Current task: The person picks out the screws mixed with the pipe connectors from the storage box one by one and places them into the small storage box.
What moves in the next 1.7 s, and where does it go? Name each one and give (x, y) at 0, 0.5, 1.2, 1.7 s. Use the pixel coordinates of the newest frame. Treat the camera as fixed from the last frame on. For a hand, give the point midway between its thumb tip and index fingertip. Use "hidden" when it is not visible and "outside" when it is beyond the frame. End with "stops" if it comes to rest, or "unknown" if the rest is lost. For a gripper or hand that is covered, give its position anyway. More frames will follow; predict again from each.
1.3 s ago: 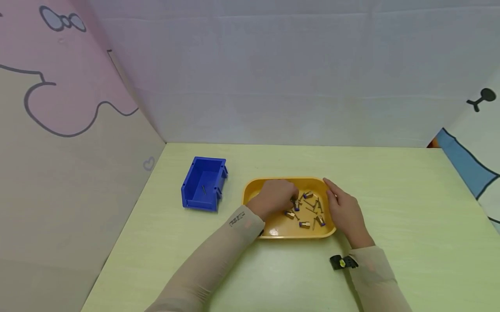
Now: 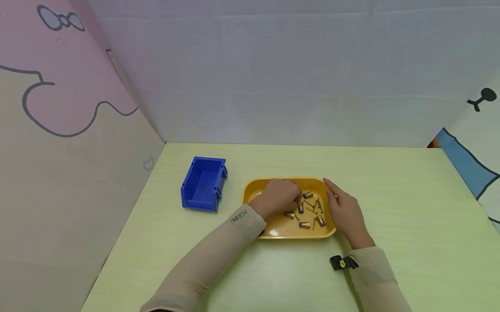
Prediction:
small metal screw: hidden hidden (285, 176) (265, 164)
left hand: (293, 203) (295, 199) (284, 176) (264, 166)

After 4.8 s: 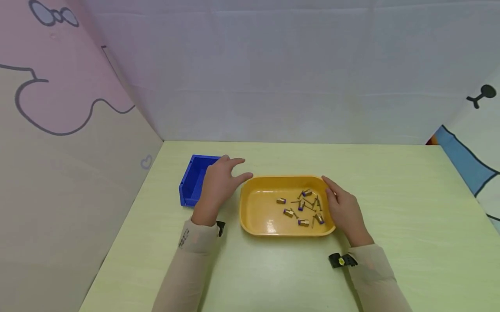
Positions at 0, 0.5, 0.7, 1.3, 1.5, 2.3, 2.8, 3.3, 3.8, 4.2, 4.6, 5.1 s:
left hand: (248, 168) (291, 189) (303, 203) (312, 207) (317, 204) (324, 195) (321, 186) (317, 206) stops

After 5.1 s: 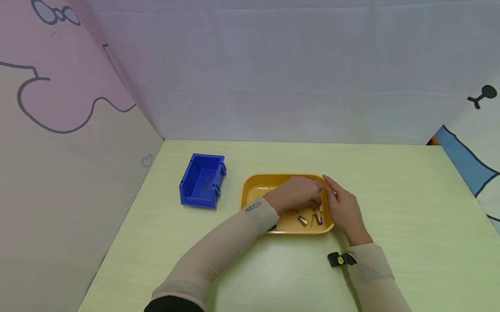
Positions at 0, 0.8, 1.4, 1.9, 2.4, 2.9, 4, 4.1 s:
small metal screw: hidden (319, 194) (311, 190) (306, 179) (290, 163) (270, 156) hidden hidden
left hand: (315, 205) (316, 196) (310, 191) (305, 178) (290, 163) (269, 155) (214, 163) (213, 164)

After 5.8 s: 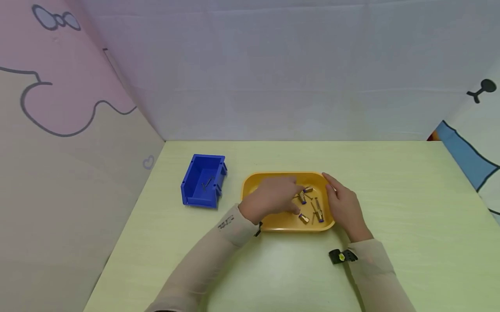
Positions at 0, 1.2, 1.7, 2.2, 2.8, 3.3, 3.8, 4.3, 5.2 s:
small metal screw: hidden hidden hidden hidden hidden (296, 183) (277, 168) (255, 167) (203, 168)
left hand: (300, 203) (296, 198) (291, 199) (294, 196) (292, 191) (295, 185) (275, 170) (252, 169) (201, 170)

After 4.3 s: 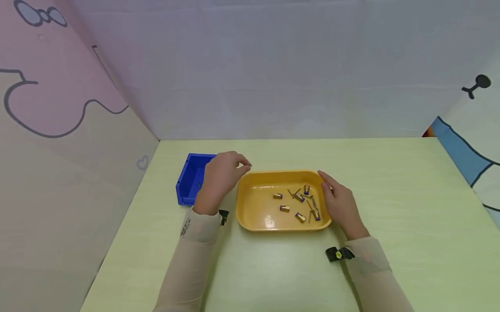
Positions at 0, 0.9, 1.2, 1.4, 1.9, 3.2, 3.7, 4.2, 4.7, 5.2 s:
small metal screw: (251, 166) (198, 168) (192, 172) (191, 174) (190, 178) (202, 189) stops
left hand: (248, 168) (196, 170) (190, 174) (189, 175) (189, 178) (203, 174) (224, 170) (258, 160) (288, 171) (301, 180)

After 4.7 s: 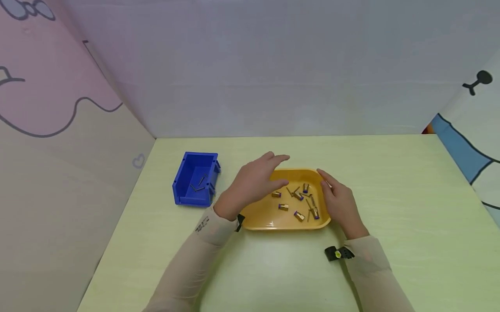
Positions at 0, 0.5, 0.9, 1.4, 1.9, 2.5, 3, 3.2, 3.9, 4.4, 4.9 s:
small metal screw: (309, 205) (309, 205) (309, 205) (309, 205) (309, 205) (307, 206) (307, 207) (307, 206) (308, 202) (302, 183) (275, 163)
left hand: (287, 170) (300, 179) (303, 190) (304, 200) (310, 206) (307, 207) (307, 206) (306, 206) (308, 202) (301, 186) (273, 166)

